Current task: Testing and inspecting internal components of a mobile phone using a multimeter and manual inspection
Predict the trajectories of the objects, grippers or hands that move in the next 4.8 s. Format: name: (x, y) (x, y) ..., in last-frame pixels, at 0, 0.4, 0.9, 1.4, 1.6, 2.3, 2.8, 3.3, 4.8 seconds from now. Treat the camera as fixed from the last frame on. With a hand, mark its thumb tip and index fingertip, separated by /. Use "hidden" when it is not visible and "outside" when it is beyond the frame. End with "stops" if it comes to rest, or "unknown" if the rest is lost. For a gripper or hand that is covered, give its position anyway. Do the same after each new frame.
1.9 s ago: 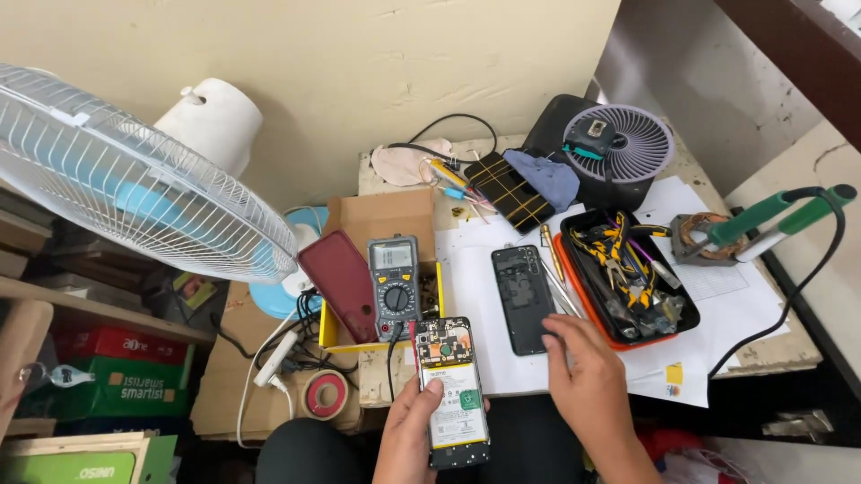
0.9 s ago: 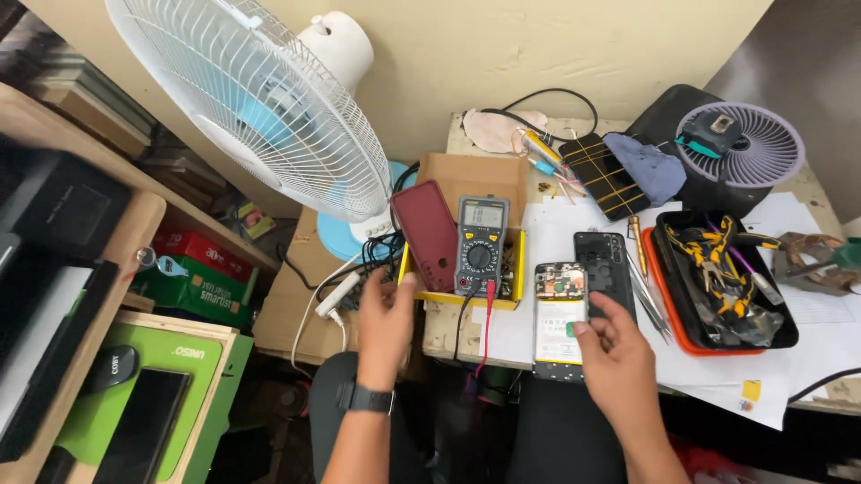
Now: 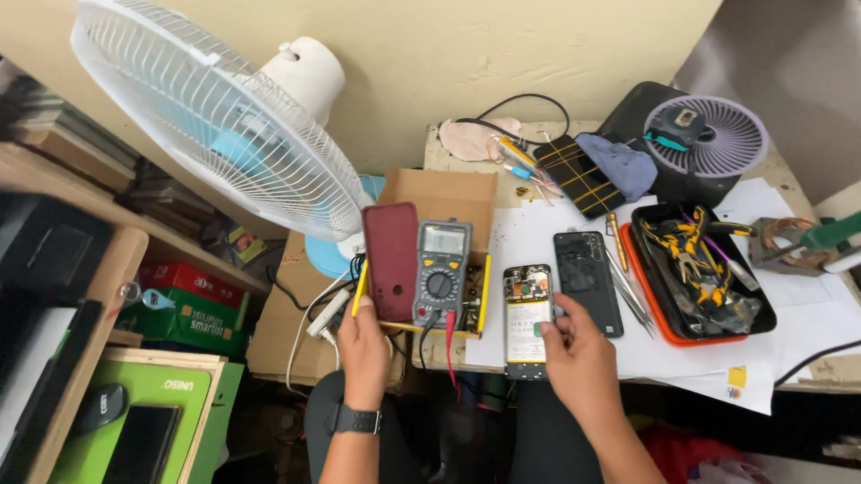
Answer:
yellow cardboard box: (428, 269) (418, 267) (400, 277) (436, 247) (446, 214) (428, 173) stops
grey multimeter with leads: (441, 273) (429, 270) (407, 280) (448, 250) (461, 207) (441, 158) (443, 172) stops
maroon phone case: (391, 261) (378, 255) (356, 264) (393, 236) (406, 196) (400, 153) (402, 162) stops
left hand: (362, 301)/(382, 288) (347, 298)/(372, 302) (325, 307)/(353, 305) (364, 279)/(387, 305) (382, 242)/(399, 248) (381, 182)/(385, 191) (377, 192)/(374, 203) (414, 247)/(384, 234) (414, 281)/(414, 264)
right hand: (546, 326)/(555, 297) (514, 332)/(536, 295) (517, 308)/(524, 283) (514, 224)/(479, 230) (522, 183)/(496, 192) (464, 180)/(481, 158) (468, 196)/(479, 175) (536, 205)/(524, 198) (539, 208)/(534, 211)

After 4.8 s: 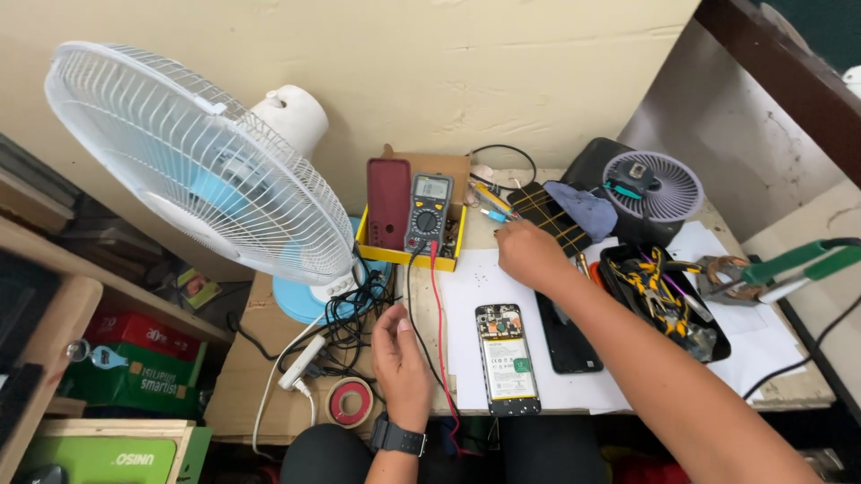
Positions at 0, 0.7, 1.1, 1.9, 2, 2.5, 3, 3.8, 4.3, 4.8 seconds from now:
left hand: (401, 326)/(400, 307) (401, 326)/(400, 310) (400, 326)/(400, 311) (397, 328)/(399, 314) (397, 328)/(398, 314) (397, 328)/(397, 315) (401, 326)/(401, 313) (399, 328)/(400, 314) (399, 334)/(388, 317) (549, 325)/(558, 293)
right hand: (514, 250)/(509, 253) (518, 270)/(512, 273) (517, 267)/(508, 273) (578, 299)/(589, 317) (588, 324)/(588, 335) (590, 358)/(587, 358) (516, 302)/(513, 304) (558, 356)/(573, 331) (577, 349)/(584, 316) (589, 356)/(585, 337)

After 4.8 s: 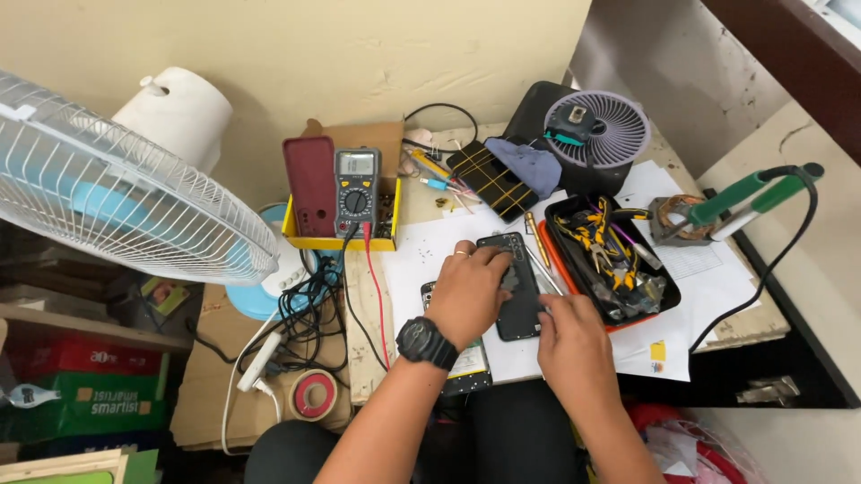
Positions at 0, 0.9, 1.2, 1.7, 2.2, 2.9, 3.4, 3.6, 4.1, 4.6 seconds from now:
green and black phone back cover: (515, 286) (516, 283) (516, 283) (516, 283) (516, 283) (516, 283) (516, 283) (516, 283) (527, 282) (517, 256)
small black motherboard cover plate: hidden hidden hidden hidden hidden hidden (519, 268) (479, 286) (421, 304) (423, 305)
left hand: (505, 291)/(511, 256) (379, 329)/(384, 318) (370, 327)/(371, 313) (371, 327)/(373, 313) (374, 328)/(374, 313) (374, 328)/(373, 313) (454, 313)/(445, 285) (474, 296)/(469, 280) (412, 314)/(408, 304) (413, 315)/(408, 303)
right hand: (546, 318)/(541, 299) (504, 281)/(511, 289) (453, 247)/(459, 256) (489, 231)/(480, 231) (510, 292)/(500, 251) (552, 264)/(539, 227) (529, 279)/(525, 251) (516, 291)/(506, 272) (510, 314)/(524, 315) (556, 273)/(550, 271)

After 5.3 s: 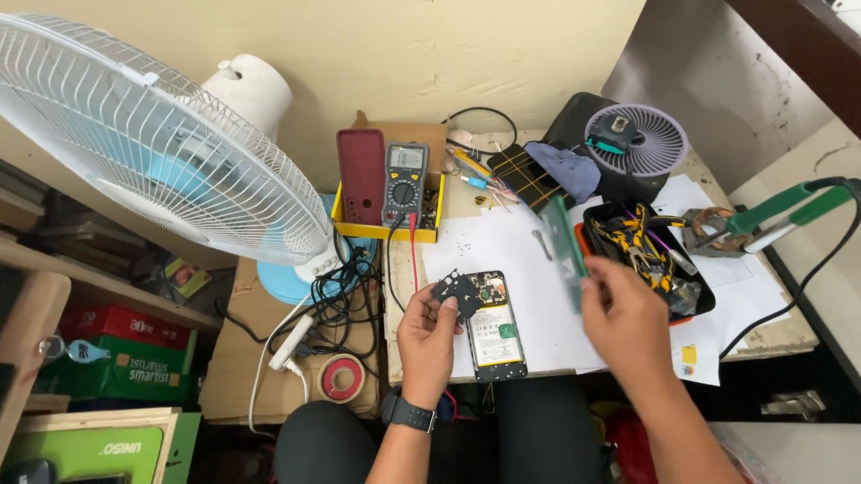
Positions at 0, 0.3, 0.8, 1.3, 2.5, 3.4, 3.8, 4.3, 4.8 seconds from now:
opened smartphone with exposed battery: (494, 325) (494, 325) (494, 325) (495, 326) (485, 321) (478, 363) stops
green and black phone back cover: (565, 253) (551, 289) (560, 299) stops
small black motherboard cover plate: (457, 294) (458, 295) (476, 299) (516, 275) (536, 284) (500, 325) stops
left hand: (451, 301)/(444, 286) (443, 301)/(444, 280) (458, 305)/(455, 282) (487, 314)/(464, 282) (485, 318)/(447, 275) (477, 361)/(492, 336) (475, 366)/(491, 340) stops
right hand: (589, 285)/(588, 261) (541, 329)/(540, 319) (495, 307)/(488, 265) (532, 283)/(532, 262) (557, 287)/(558, 256) (523, 313)/(504, 296) stops

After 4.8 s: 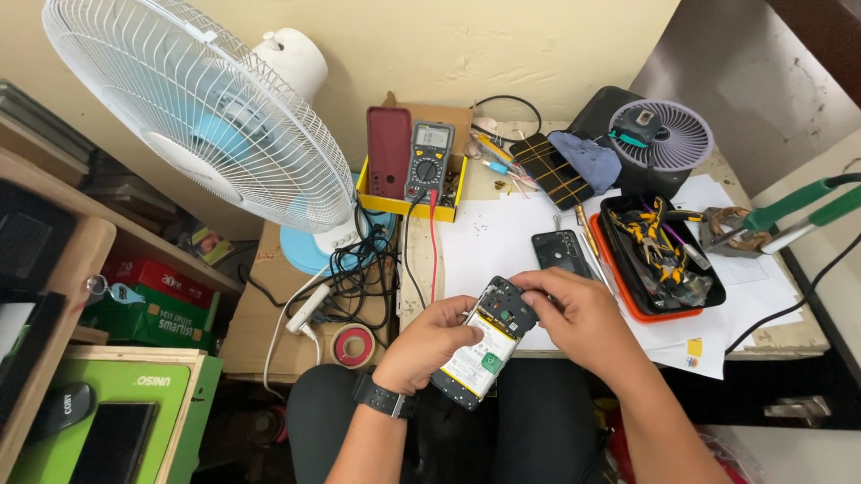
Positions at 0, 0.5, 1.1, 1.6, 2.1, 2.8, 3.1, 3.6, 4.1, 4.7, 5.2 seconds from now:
opened smartphone with exposed battery: (484, 343) (482, 345) (483, 344) (485, 344) (486, 346) (503, 353) (505, 353) (507, 353) (507, 355) (500, 354) (496, 354)
small black motherboard cover plate: (507, 305) (505, 309) (504, 305) (505, 306) (502, 307) (523, 320) (525, 320) (529, 319) (527, 320) (515, 323) (510, 323)
left hand: (482, 342)/(502, 318) (485, 322)/(496, 319) (486, 312)/(499, 319) (486, 313)/(499, 321) (486, 314)/(498, 324) (501, 330)/(511, 335) (501, 323)/(500, 344) (505, 323)/(514, 336) (504, 321)/(502, 346) (495, 322)/(487, 348) (489, 319)/(495, 336)
right hand: (533, 294)/(516, 279) (525, 298)/(504, 288) (511, 336)/(506, 298) (514, 332)/(510, 303) (513, 334)/(512, 303) (516, 308)/(509, 289) (519, 307)/(510, 291) (517, 306)/(507, 294) (514, 308)/(507, 299) (517, 300)/(503, 301) (540, 289)/(517, 282)

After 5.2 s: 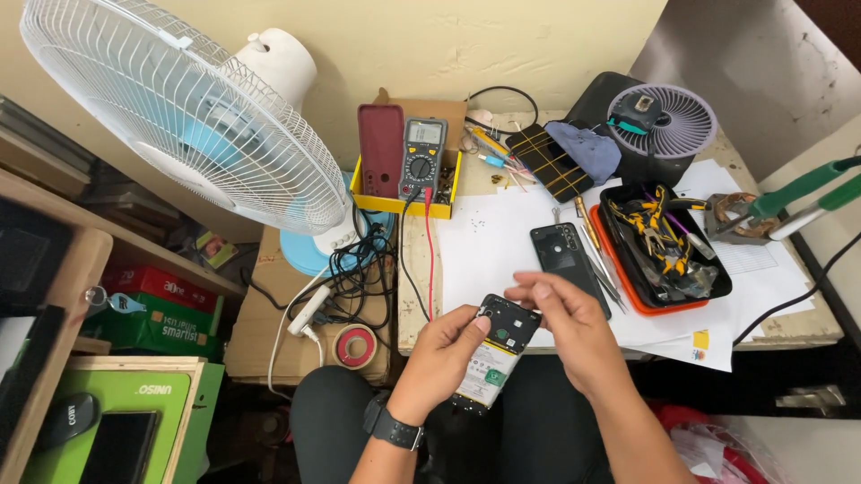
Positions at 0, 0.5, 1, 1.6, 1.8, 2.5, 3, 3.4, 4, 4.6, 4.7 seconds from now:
opened smartphone with exposed battery: (494, 355) (492, 358) (480, 356) (475, 354) (479, 355) (475, 350) (475, 348) (505, 301) (491, 283) (483, 297) (486, 298)
small black motherboard cover plate: (509, 323) (504, 329) (487, 323) (480, 320) (483, 320) (475, 308) (480, 305) (529, 263) (517, 262) (516, 294) (518, 297)
left hand: (486, 319)/(493, 336) (491, 327)/(496, 338) (483, 315)/(489, 323) (478, 311)/(479, 323) (481, 311)/(485, 322) (472, 299)/(484, 299) (475, 300)/(479, 314) (511, 257)/(515, 253) (484, 321)/(477, 257) (466, 328)/(480, 271) (466, 330)/(481, 274)
right hand: (538, 286)/(514, 279) (512, 312)/(508, 317) (524, 304)/(501, 307) (506, 307)/(493, 302) (508, 310)/(498, 316) (498, 324)/(485, 305) (502, 325)/(492, 317) (538, 289)/(557, 254) (528, 291)/(539, 261) (532, 317)/(534, 301) (548, 313)/(544, 295)

